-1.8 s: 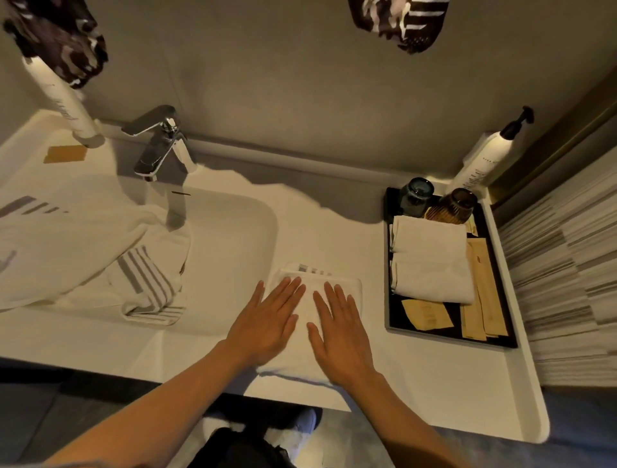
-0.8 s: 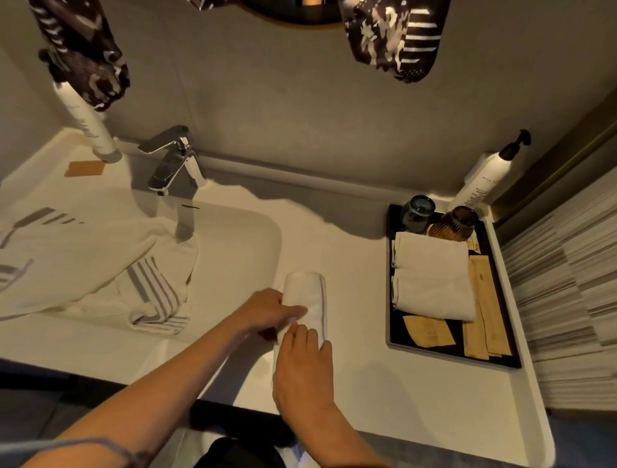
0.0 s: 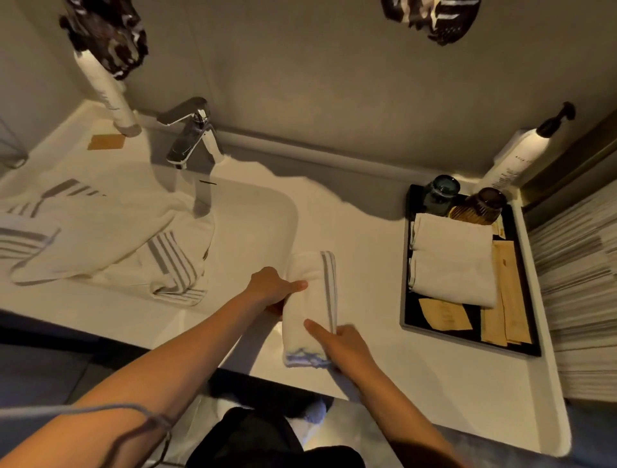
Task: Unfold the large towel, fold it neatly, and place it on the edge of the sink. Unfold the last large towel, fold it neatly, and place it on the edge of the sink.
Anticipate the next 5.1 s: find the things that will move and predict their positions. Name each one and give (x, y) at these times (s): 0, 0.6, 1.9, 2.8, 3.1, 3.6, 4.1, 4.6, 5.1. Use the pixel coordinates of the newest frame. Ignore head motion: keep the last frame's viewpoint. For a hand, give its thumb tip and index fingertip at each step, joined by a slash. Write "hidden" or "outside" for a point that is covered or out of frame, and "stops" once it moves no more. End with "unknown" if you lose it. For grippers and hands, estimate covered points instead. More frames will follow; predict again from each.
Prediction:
white towel with gray stripes: (309, 307) (299, 290) (256, 154) stops
white towel with gray stripes: (111, 238) (111, 238) (111, 238) (139, 244) (138, 236) (108, 210) (251, 204) (271, 309) (272, 324)
left hand: (310, 284)/(282, 292) (290, 269)/(304, 278) (230, 176)/(233, 177) (84, 270)/(71, 241) (55, 209)/(69, 209) outside (17, 93)/(56, 71) (122, 331)/(128, 327) (230, 337)/(222, 334)
right hand: (305, 319)/(323, 334) (307, 322)/(302, 295) (266, 175)/(265, 159) (148, 276)/(182, 274) (189, 247)/(192, 249) (132, 225)/(130, 217) (373, 164)/(366, 151) (337, 448)/(336, 410) (379, 341)/(401, 347)

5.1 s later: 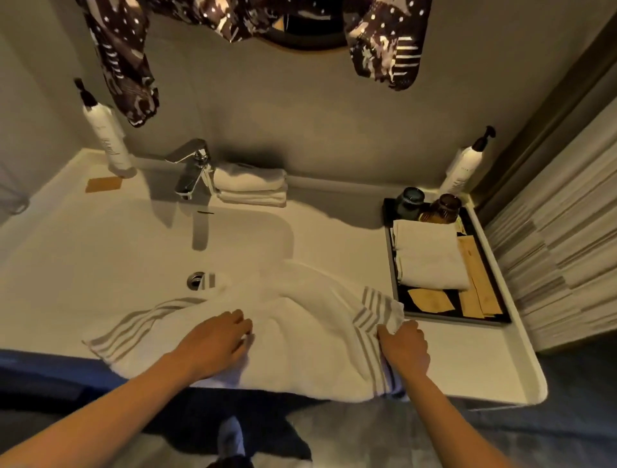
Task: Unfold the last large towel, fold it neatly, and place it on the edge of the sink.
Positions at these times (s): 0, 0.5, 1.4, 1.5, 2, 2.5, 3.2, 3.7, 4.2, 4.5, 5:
white towel with gray stripes: (280, 336) (350, 320) (308, 319) (303, 320) (296, 300) (296, 299) (288, 293) (320, 275) (322, 315) (319, 322) (321, 303)
left hand: (254, 338)/(243, 340) (368, 368)/(380, 342) (240, 315)/(241, 318) (231, 315)/(230, 316) (227, 290)/(225, 318) (232, 319)/(230, 310) (232, 319)/(204, 344) (247, 270)/(238, 270) (237, 345)/(241, 313) (232, 365)/(239, 349) (235, 287)/(243, 288)
right hand: (382, 327)/(400, 331) (527, 263)/(527, 280) (302, 278)/(317, 282) (297, 309)/(322, 302) (232, 371)/(253, 362) (269, 265)/(272, 262) (295, 278)/(300, 262) (382, 265)/(384, 267) (378, 350)/(396, 346) (376, 382)/(378, 393) (395, 304)/(392, 311)

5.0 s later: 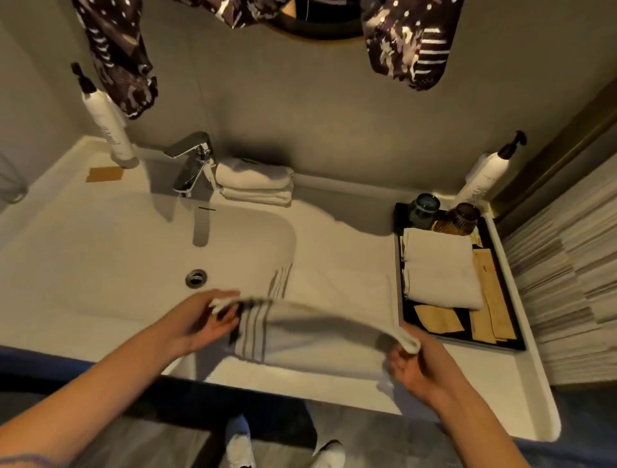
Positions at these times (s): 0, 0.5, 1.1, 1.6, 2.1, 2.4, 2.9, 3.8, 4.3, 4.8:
white towel with gray stripes: (318, 323) (316, 301) (318, 312) (364, 329) (309, 319) (315, 323) (313, 323) (324, 304) (340, 285) (336, 282)
left hand: (230, 297)/(237, 298) (320, 320)/(324, 293) (306, 329)/(309, 300) (324, 346)/(334, 328) (284, 306)/(277, 283) (297, 314)/(301, 287) (293, 305)/(276, 299) (337, 293)/(320, 295) (331, 267)/(327, 271) (327, 263)/(327, 272)
right hand: (400, 327)/(396, 335) (340, 319)/(343, 295) (361, 320)/(374, 325) (419, 331)/(427, 326) (325, 319)/(316, 315) (318, 326)/(324, 301) (335, 316)/(361, 322) (308, 337)/(307, 313) (335, 322)/(357, 306) (351, 304)/(353, 295)

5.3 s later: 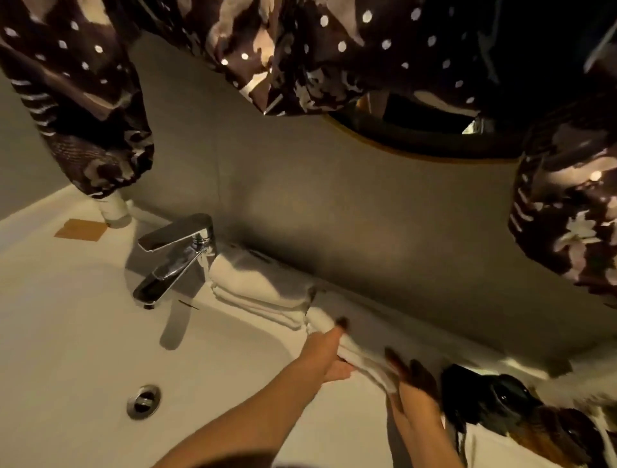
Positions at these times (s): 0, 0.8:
white towel with gray stripes: (359, 338) (375, 338)
left hand: (352, 320)/(348, 336) (354, 379)/(355, 394)
right hand: (392, 348)/(405, 357) (413, 364)/(421, 362)

